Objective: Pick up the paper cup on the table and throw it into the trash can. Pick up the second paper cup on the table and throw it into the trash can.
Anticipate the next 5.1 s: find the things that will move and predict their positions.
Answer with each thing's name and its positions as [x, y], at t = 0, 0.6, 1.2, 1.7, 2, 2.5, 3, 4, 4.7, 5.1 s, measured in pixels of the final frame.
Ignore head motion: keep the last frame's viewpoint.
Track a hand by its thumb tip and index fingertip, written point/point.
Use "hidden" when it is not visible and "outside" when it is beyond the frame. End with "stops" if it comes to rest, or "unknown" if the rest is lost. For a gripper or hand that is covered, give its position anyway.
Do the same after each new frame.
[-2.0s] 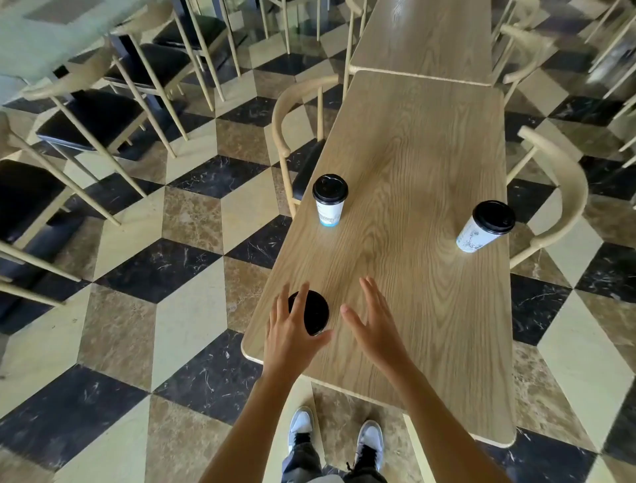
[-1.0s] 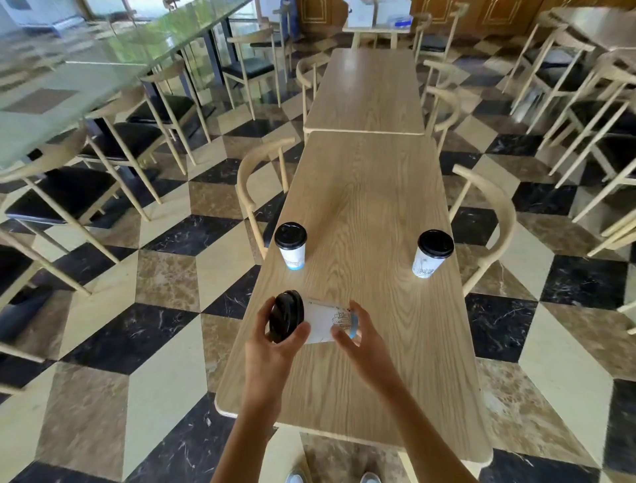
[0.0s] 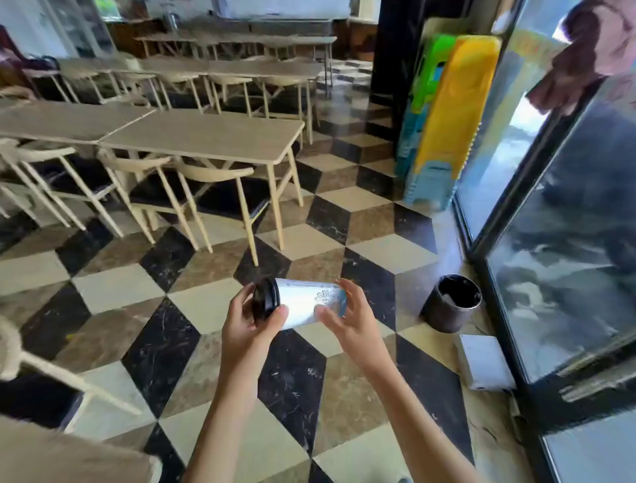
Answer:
white and blue paper cup with black lid: [298, 302] [512, 217] [507, 193] [474, 255] [459, 278] [461, 275] [461, 275] hidden hidden hidden
left hand: [285, 311]/[265, 285] [503, 216]/[483, 201] [498, 192]/[493, 182] [467, 253]/[460, 250] [452, 276]/[448, 273] [453, 278]/[444, 275] [467, 229]/[456, 224] [438, 100]/[408, 86] outside unknown
right hand: [317, 305]/[335, 280] [526, 222]/[537, 215] [514, 201]/[527, 202] [480, 260]/[487, 263] [463, 283]/[471, 286] [464, 289]/[472, 293] [483, 234]/[491, 236] [451, 86]/[443, 68] [172, 379]/[99, 330] outside

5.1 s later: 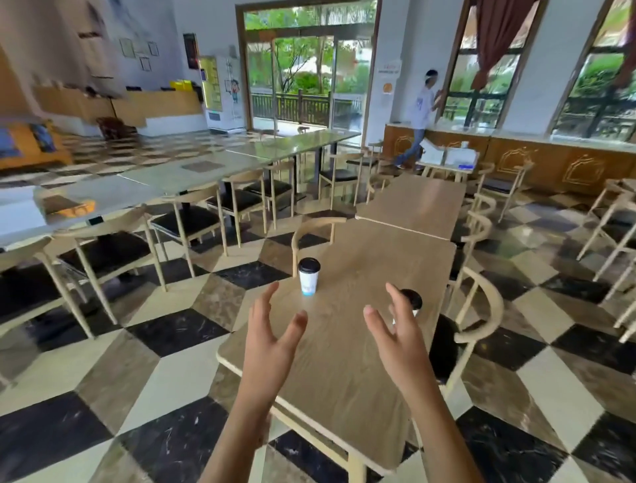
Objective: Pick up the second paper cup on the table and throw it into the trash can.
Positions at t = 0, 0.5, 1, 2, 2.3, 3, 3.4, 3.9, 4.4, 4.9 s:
white and blue paper cup with black lid: [309, 276] [309, 276] [309, 276] [314, 272] [328, 265] [508, 414] outside hidden hidden hidden
left hand: [305, 307]/[279, 279] [294, 246]/[281, 235] [304, 261]/[295, 248] [316, 254]/[308, 250] [322, 240]/[320, 242] [499, 381]/[500, 365] outside unknown
right hand: [369, 305]/[387, 278] [328, 250]/[344, 242] [321, 256]/[336, 256] [322, 266]/[333, 269] [336, 264]/[348, 265] [527, 431]/[568, 455] unknown

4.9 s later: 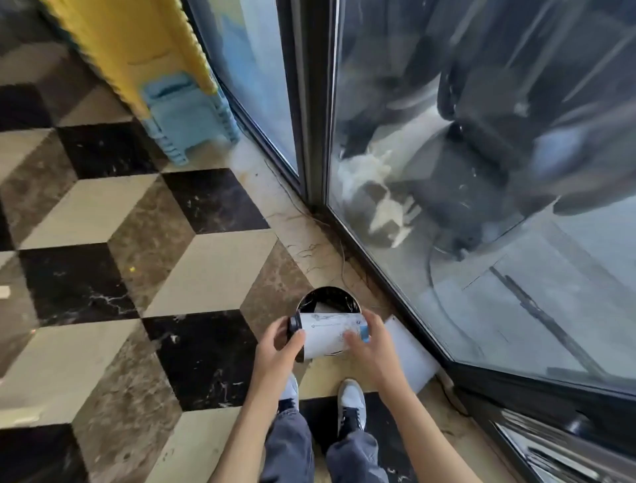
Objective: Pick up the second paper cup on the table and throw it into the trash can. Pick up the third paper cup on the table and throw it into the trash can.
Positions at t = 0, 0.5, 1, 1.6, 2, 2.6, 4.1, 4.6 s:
left hand: [302, 336]/[295, 319] [307, 327]/[303, 319] [303, 305]/[295, 297] [112, 194]/[94, 159] unknown
right hand: [347, 329]/[363, 309] [336, 326]/[348, 319] [344, 306]/[353, 303] [223, 149]/[259, 115] unknown

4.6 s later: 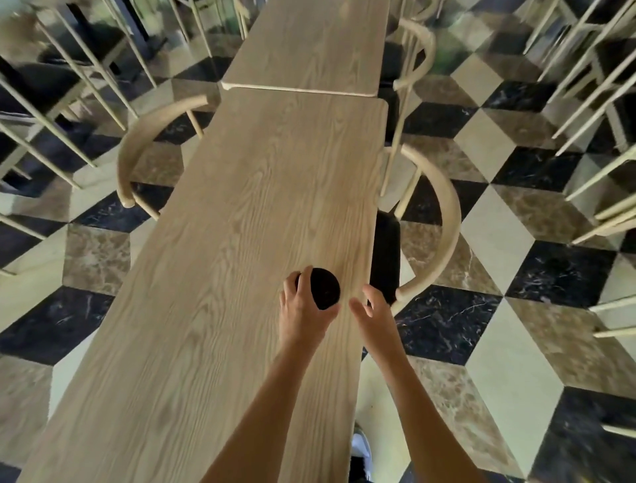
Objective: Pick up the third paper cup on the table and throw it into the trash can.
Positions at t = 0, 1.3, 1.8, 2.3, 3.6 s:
white printed paper cup with black lid: [322, 289] outside hidden hidden outside
left hand: [340, 305]/[310, 268] outside unknown
right hand: [352, 296]/[365, 283] outside unknown

